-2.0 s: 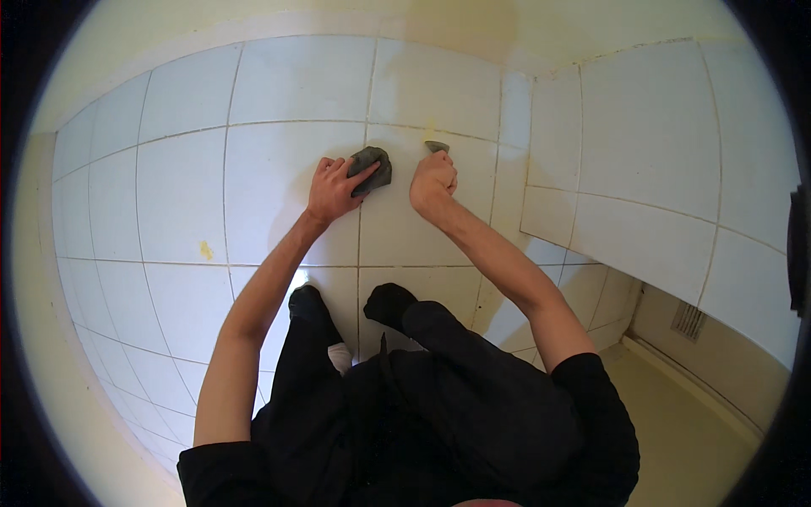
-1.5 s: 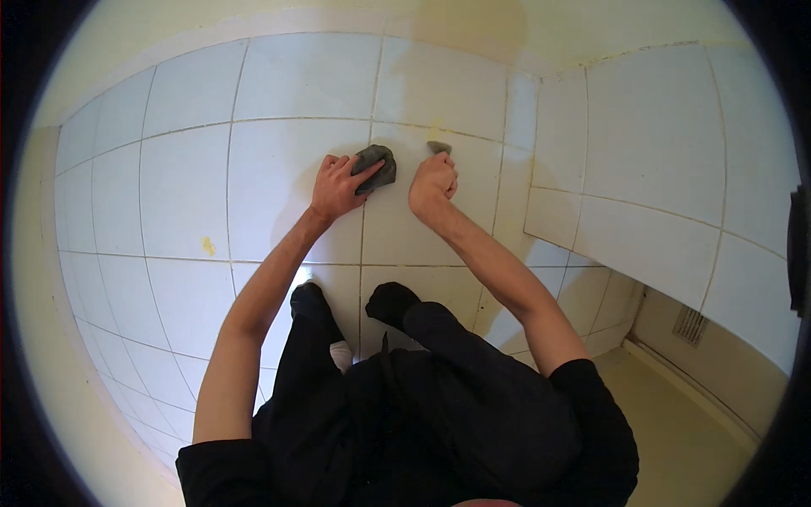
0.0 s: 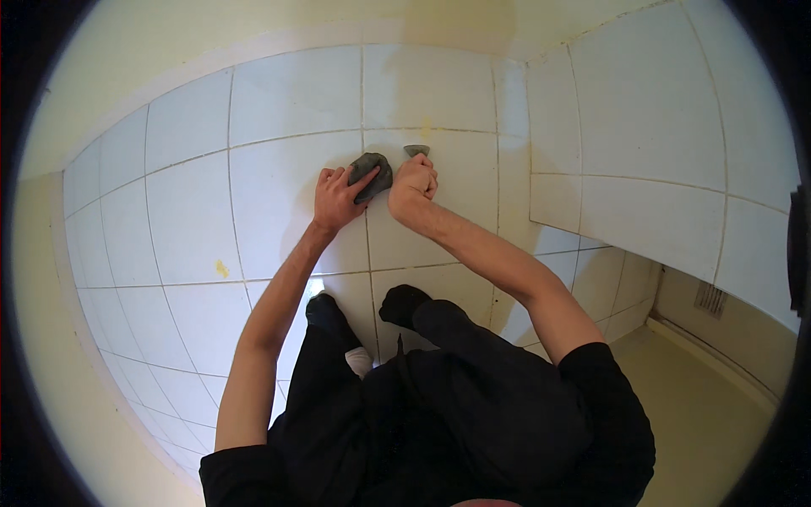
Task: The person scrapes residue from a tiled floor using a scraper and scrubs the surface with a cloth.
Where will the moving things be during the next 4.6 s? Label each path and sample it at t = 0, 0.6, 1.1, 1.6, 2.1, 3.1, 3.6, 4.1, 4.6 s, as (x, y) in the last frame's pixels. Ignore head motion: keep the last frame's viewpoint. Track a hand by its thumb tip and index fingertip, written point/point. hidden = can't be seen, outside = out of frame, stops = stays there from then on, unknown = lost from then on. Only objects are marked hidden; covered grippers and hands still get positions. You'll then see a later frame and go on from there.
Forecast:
metal scraper: (417, 152) (421, 144) (412, 159) (420, 149) (432, 140) (427, 136) (426, 133) (425, 132) (423, 140)
right hand: (425, 185)/(429, 173) (430, 181)/(433, 168) (425, 197)/(425, 183) (427, 186)/(431, 173) (436, 181)/(438, 168) (430, 176)/(435, 160) (428, 173)/(427, 159) (437, 173)/(429, 169) (435, 176)/(427, 169)

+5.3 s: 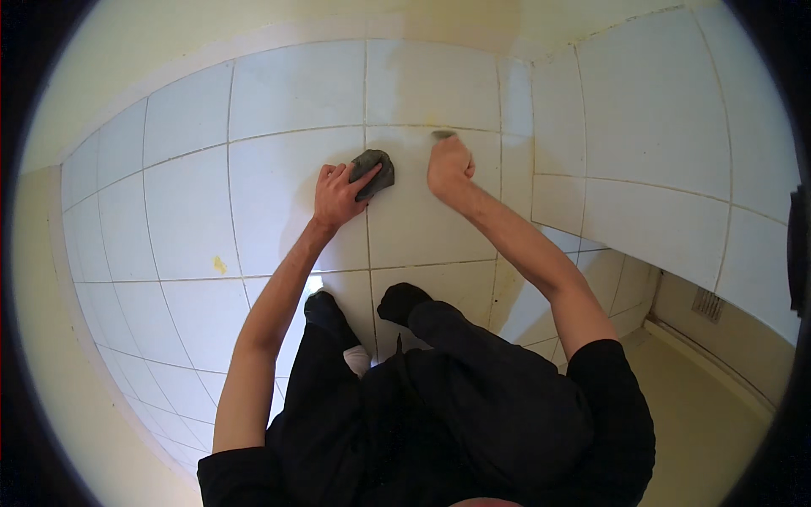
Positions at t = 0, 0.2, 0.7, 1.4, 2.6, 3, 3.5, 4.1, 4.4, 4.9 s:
dark gray cloth: (374, 172) (373, 171) (374, 171) (373, 172) (383, 82) (508, 299) (443, 155) (467, 242) (495, 210) (512, 225)
metal scraper: (444, 136) (444, 136) (433, 131) (433, 136) (539, 200) (526, 181) (534, 165) (516, 191) (526, 229) (525, 253)
left hand: (366, 193)/(381, 164) (366, 193)/(380, 164) (366, 193)/(381, 164) (366, 195)/(381, 165) (401, 115)/(402, 92) (496, 306)/(513, 301) (450, 176)/(452, 168) (449, 269)/(466, 273) (480, 237)/(515, 217) (491, 240)/(526, 225)
right hand: (458, 176)/(450, 169) (457, 175)/(448, 169) (450, 174)/(441, 169) (450, 175)/(446, 169) (535, 218)/(530, 225) (525, 204)/(522, 211) (542, 191)/(533, 180) (532, 207)/(528, 204) (537, 246)/(530, 257) (535, 273)/(526, 284)

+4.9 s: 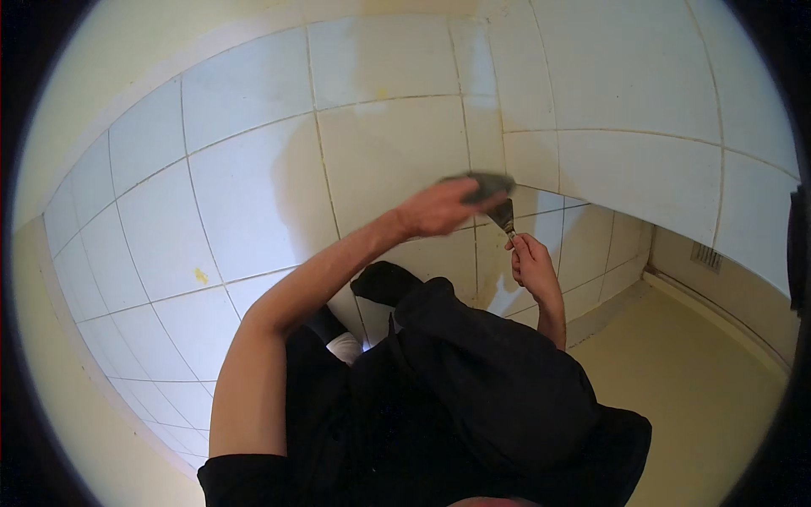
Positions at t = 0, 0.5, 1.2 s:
dark gray cloth: (484, 190) (465, 223) (497, 292)
left hand: (464, 208)/(498, 188) (470, 201)/(493, 194) (502, 286)/(513, 267)
right hand: (516, 238)/(509, 250) (505, 238)/(500, 255) (526, 259)/(520, 272)

